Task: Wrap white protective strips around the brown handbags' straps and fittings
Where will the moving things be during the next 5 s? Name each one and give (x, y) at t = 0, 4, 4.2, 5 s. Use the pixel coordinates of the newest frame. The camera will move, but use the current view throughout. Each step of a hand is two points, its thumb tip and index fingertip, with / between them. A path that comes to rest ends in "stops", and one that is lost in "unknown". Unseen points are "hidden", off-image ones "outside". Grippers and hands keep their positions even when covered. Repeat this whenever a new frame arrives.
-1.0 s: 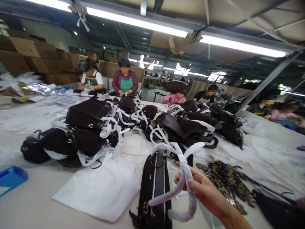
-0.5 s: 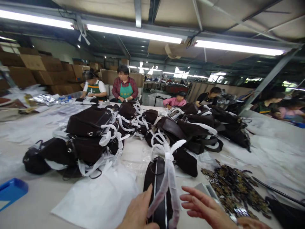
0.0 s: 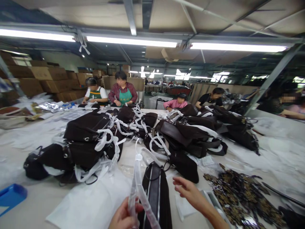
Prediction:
dark brown handbag with white-wrapped handles: hidden (129, 197) (130, 200) (133, 209)

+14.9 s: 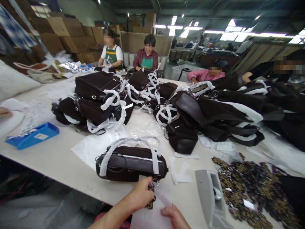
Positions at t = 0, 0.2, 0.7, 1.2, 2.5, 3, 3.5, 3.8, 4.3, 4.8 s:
brown flower charm with braided cord: (151, 200) (154, 197) (152, 207) hidden (147, 211) (154, 207) (150, 208) (149, 210) (144, 208) (149, 216)
white protective wrapping sheet: (157, 207) (161, 208) (158, 210) (154, 216) (150, 217) (149, 210) (158, 217) (156, 221) (152, 213) (154, 213)
left hand: (151, 197)/(159, 189) (151, 199)/(157, 184) (151, 209)/(159, 191) (151, 227)/(156, 191) (156, 196)/(155, 192) (160, 188)/(158, 188) (155, 190)/(155, 191) (157, 191)/(155, 194) (154, 186)/(155, 190) (158, 179)/(158, 183)
right hand: (162, 214)/(156, 203) (164, 199)/(156, 198) (164, 203)/(151, 202) (157, 189)/(151, 188) (157, 203)/(156, 198) (164, 196)/(164, 186) unknown

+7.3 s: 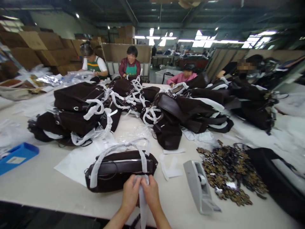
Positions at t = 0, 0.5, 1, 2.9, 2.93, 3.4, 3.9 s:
white protective wrapping sheet: (143, 202) (143, 198) hidden (148, 189) (149, 192) (145, 196) (139, 196)
right hand: (145, 178)/(143, 180) (144, 178)/(143, 178) (120, 134)/(120, 134) (150, 179)/(155, 171) (150, 180)/(155, 172) (145, 193)/(145, 189) unknown

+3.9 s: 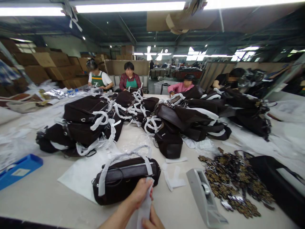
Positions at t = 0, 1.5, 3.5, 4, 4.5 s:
white protective wrapping sheet: (144, 207) (153, 206) (152, 215) (150, 213) (148, 203)
piece of clear tape: hidden hidden outside (164, 195) (151, 183)

